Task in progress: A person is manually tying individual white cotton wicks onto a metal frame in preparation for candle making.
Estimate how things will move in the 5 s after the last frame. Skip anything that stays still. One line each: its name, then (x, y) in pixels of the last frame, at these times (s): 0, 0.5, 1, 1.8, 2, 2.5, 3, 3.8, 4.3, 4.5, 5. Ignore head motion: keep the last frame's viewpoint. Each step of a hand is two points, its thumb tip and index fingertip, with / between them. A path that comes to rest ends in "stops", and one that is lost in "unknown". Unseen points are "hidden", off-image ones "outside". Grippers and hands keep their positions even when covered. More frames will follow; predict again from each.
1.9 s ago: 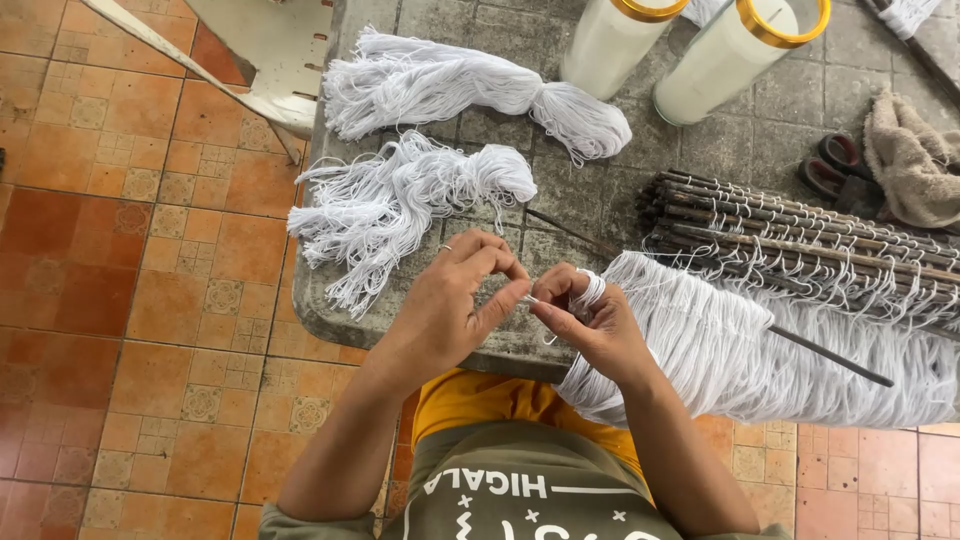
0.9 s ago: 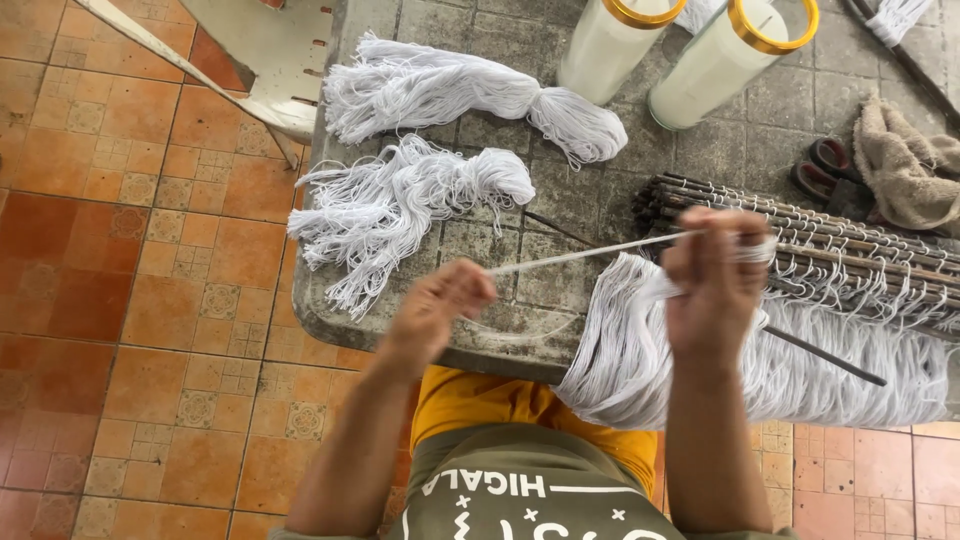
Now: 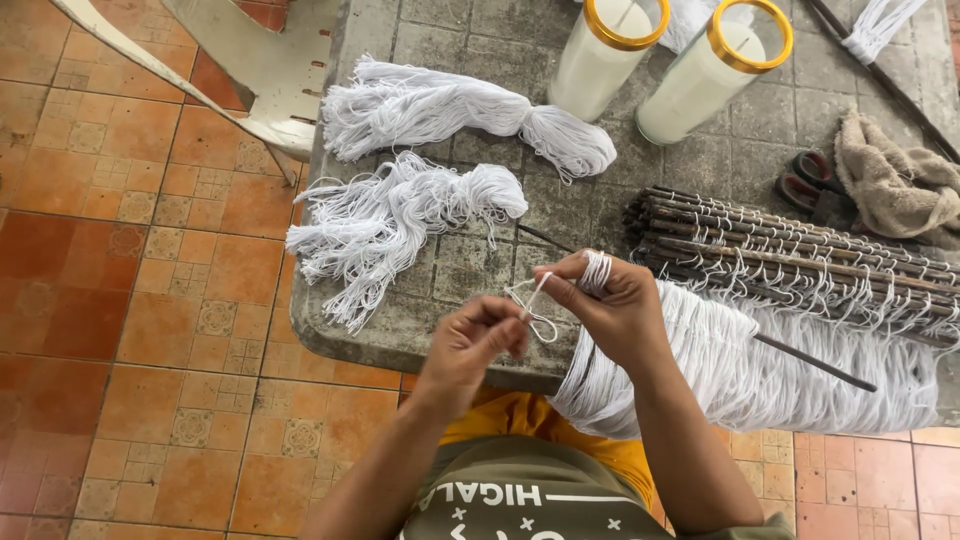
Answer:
bunch of knotted white wick loops: (595, 272) (562, 278) (611, 293) (599, 299) (617, 285) (619, 271) (615, 277) (605, 284) (598, 274) (577, 289) (600, 282)
single white cotton wick: (531, 305) (523, 302) (539, 307) (535, 315) (521, 307) (565, 297) (574, 287) (539, 280) (541, 298) (549, 294) hidden
left hand: (518, 326)/(524, 317) (508, 298)/(504, 297) (580, 365)/(578, 358) (552, 301)/(545, 312) (559, 295)/(556, 286) (585, 314)/(570, 301) (573, 284)/(576, 286) (513, 268)/(522, 275) (542, 289)/(537, 296) (542, 279)/(540, 281) (590, 307)/(583, 300)
right hand: (534, 281)/(532, 277) (524, 302)/(524, 289) (558, 296)/(560, 284) (536, 319)/(538, 308) (558, 307)/(563, 294) (576, 277)/(580, 277) (579, 291)/(578, 293) (569, 289)/(564, 290) (549, 295)/(548, 291) (564, 298)/(560, 313) (640, 262)/(587, 219)

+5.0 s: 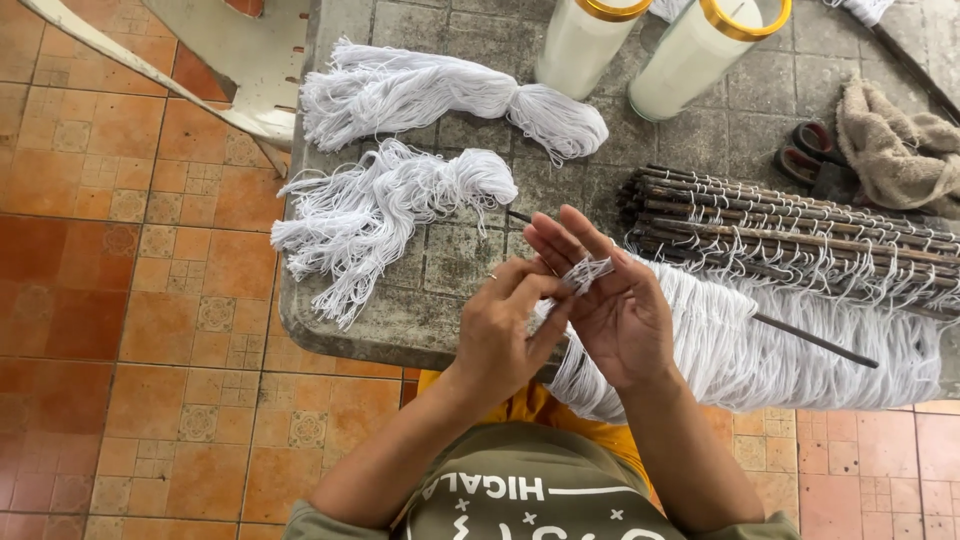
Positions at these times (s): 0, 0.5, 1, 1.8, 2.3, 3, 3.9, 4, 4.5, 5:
loose, frayed bundle of white wicks: (387, 210) (387, 210) (385, 213) (376, 248) (378, 234) stops
bunch of knotted white wick loops: (582, 276) (589, 301) (741, 331) (652, 258) (662, 300) (830, 237) (510, 281) (497, 283) (490, 283) (522, 283)
single white cotton wick: hidden hidden hidden (533, 255) (504, 394) (559, 272) (470, 305) (466, 306) (451, 304) (466, 287)
left hand: (573, 303)/(566, 296) (563, 321)/(572, 330) (464, 200)/(465, 164) (472, 247)/(473, 226) (480, 249)/(469, 186) (433, 284)/(438, 265) (447, 323)/(436, 316) (455, 321)/(444, 314) (436, 319)/(424, 305) (440, 279)/(428, 274)
right hand: (622, 255)/(566, 211) (647, 244)/(613, 269) (789, 372)/(769, 415) (596, 267)/(592, 259) (602, 315)/(603, 307) (773, 209)/(779, 214) (477, 315)/(483, 298) (468, 318)/(471, 297) (466, 309)/(470, 302) (472, 303)/(476, 294)

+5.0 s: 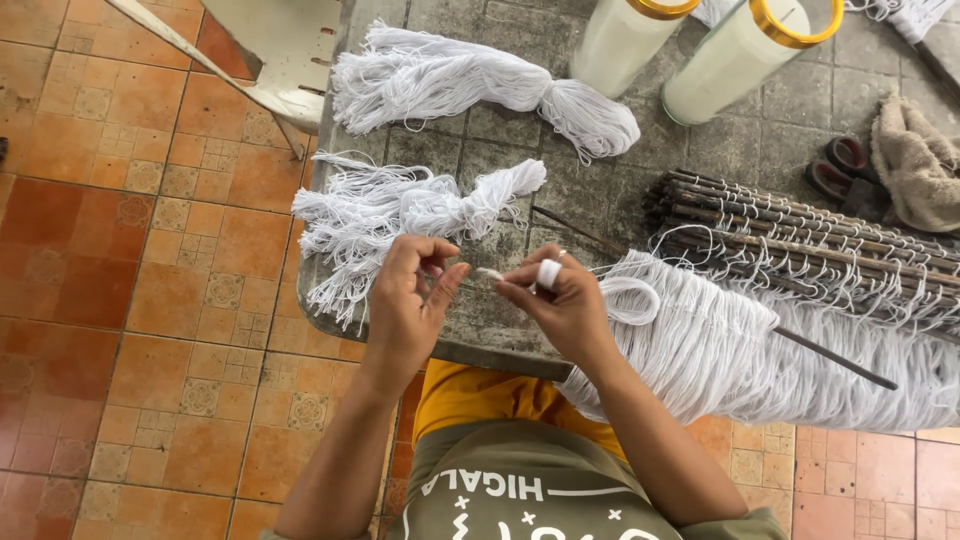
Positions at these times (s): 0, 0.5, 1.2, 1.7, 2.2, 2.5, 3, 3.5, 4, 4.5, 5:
bunch of knotted white wick loops: (547, 274) (567, 279) (679, 238) (583, 271) (580, 251) (594, 239) (642, 285) (636, 271) (618, 274) (604, 266) (611, 279)
single white cotton wick: (490, 274) (510, 274) (557, 247) (525, 285) (524, 285) (527, 271) (523, 285) (567, 280) (553, 300) (549, 305) (548, 286)
left hand: (466, 265)/(454, 259) (509, 272)/(514, 274) (494, 274)/(512, 286) (520, 275)/(518, 279) (514, 281)/(518, 285) (507, 295)/(511, 292) (555, 289)/(553, 276) (571, 317)/(562, 320) (551, 267)/(569, 272) (545, 272)/(547, 283) (521, 253)/(532, 276)
right hand: (496, 291)/(500, 282) (511, 288)/(515, 281) (612, 215)/(614, 213) (523, 295)/(526, 272) (535, 268)/(540, 266) (542, 256)/(547, 249) (566, 306)/(566, 293) (572, 272)/(579, 261) (568, 282)/(569, 282) (572, 267)/(565, 279) (558, 282)/(557, 282)

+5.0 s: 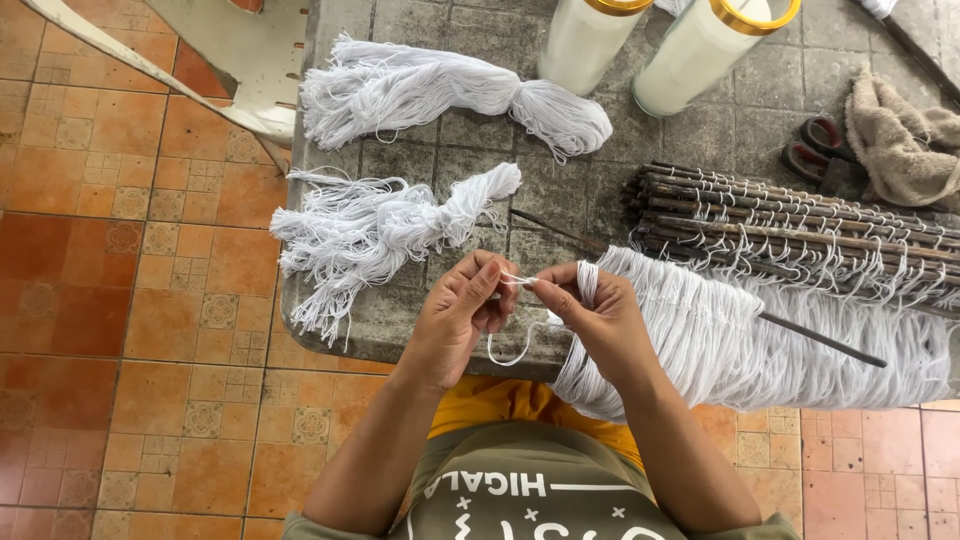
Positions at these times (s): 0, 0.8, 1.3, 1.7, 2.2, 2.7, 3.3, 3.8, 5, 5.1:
loose, frayed bundle of white wicks: (386, 225) (386, 225) (386, 225) (386, 225) (386, 225) (386, 225) (385, 231) (395, 259) (388, 246) (388, 246)
bunch of knotted white wick loops: (586, 282) (576, 277) (578, 290) (595, 277) (596, 275) (600, 286) (586, 318) (549, 259) (844, 244) (825, 263)
single white cotton wick: (523, 293) (527, 316) (553, 276) hidden hidden hidden hidden hidden hidden hidden
left hand: (494, 262)/(507, 284) (525, 294)/(522, 302) (544, 280)/(549, 254) (561, 307)/(545, 323) (512, 295)/(501, 265) (543, 311)/(548, 344) (476, 229)/(481, 205) (467, 277)/(470, 251) (523, 278)/(548, 268) (489, 280)/(509, 271)
right hand: (533, 288)/(534, 287) (524, 306)/(527, 294) (612, 269)/(545, 234) (630, 248)/(600, 225) (655, 236)/(635, 250) (684, 240)/(640, 210) (636, 273)/(598, 305) (501, 268)/(504, 259) (817, 179)/(838, 177) (871, 189)/(886, 181)

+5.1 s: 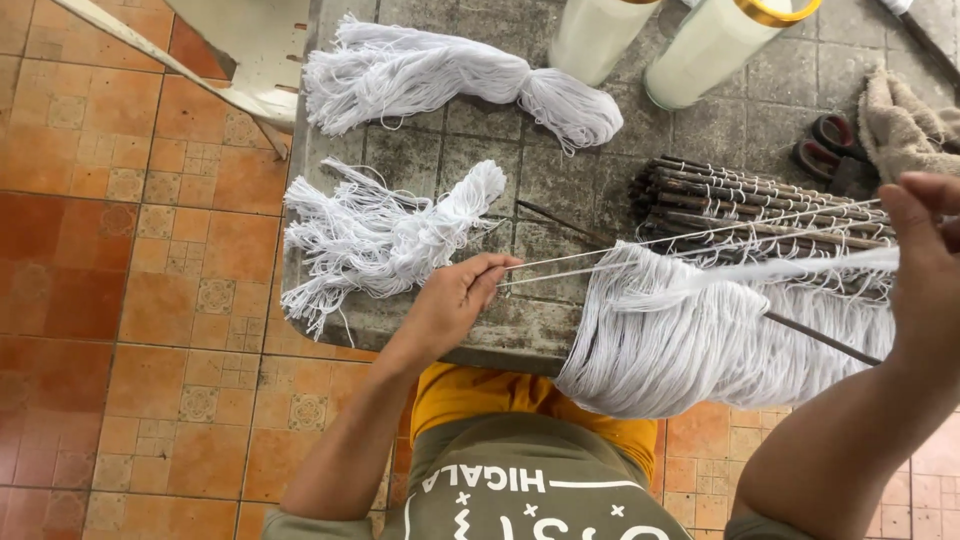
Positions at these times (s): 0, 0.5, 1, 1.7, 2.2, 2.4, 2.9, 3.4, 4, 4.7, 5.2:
bunch of knotted white wick loops: (840, 264) (539, 275) (530, 265) (513, 286) (565, 287) (565, 285) (567, 285) (820, 251) (625, 268) (651, 279) (665, 262)
single white cotton wick: (682, 237) (488, 280) (477, 283) (479, 292) (519, 291) (521, 291) (519, 287) (603, 238) (556, 288) (532, 300) (607, 278)
left hand: (498, 274)/(518, 264) (460, 303)/(453, 297) (445, 297)/(436, 297) (476, 299)/(465, 298) (511, 293)/(515, 288) (508, 282)/(523, 279) (508, 280)/(519, 251) (422, 269)/(443, 279) (551, 277)/(550, 277) (578, 280)/(585, 273) (609, 288)/(602, 290)
right hand: (892, 190)/(908, 182) (508, 295)/(511, 279) (503, 283)/(512, 281) (484, 314)/(481, 298) (511, 309)/(509, 302) (509, 308)/(510, 302) (511, 309)/(513, 301) (770, 203)/(778, 218) (561, 284)/(560, 274) (576, 298)/(580, 283) (594, 275)/(603, 267)

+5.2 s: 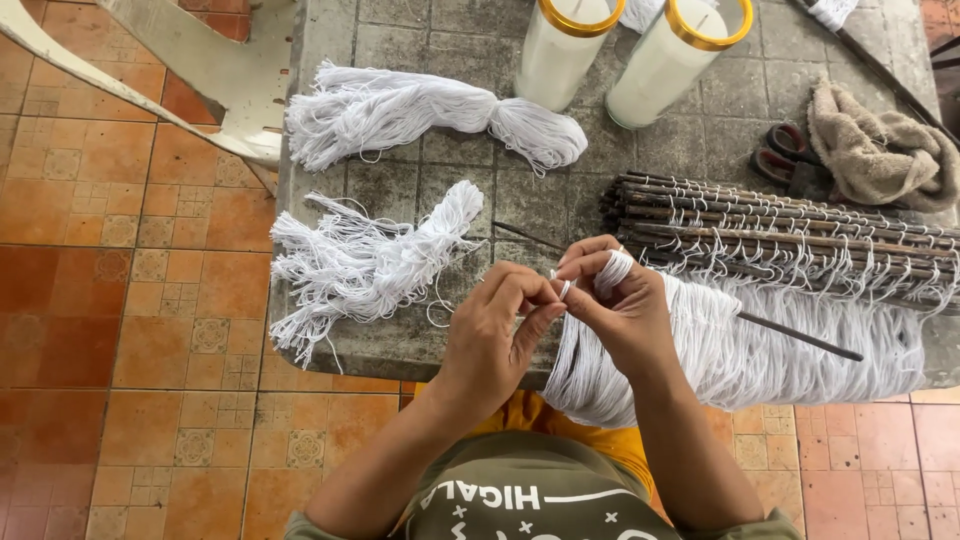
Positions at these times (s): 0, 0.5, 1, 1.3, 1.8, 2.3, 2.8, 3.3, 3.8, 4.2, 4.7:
bunch of knotted white wick loops: (614, 272) (601, 276) (596, 280) (594, 278) (579, 282) (591, 281) (617, 297) (585, 279) (588, 293) (531, 324) (525, 337)
single white cotton wick: (559, 289) (548, 296) (552, 293) (543, 291) (532, 294) (523, 302) (549, 299) (548, 284) hidden hidden hidden
left hand: (559, 298)/(553, 301) (553, 311)/(540, 303) (543, 299)/(547, 291) (544, 294)/(544, 289) (516, 283)/(519, 289) (516, 298)/(516, 305) (543, 319)/(544, 331) (541, 271)/(537, 266) (556, 310)/(544, 313) (497, 305)/(493, 342) (508, 286)/(513, 237)
right hand: (550, 288)/(558, 280) (541, 293)/(550, 285) (549, 298)/(554, 296) (560, 285)/(548, 296) (557, 282)/(542, 297) (543, 292)/(530, 294) (551, 278)/(559, 279) (574, 302)/(567, 325) (613, 253)/(586, 258) (575, 302)/(575, 307) (526, 308)/(526, 318)

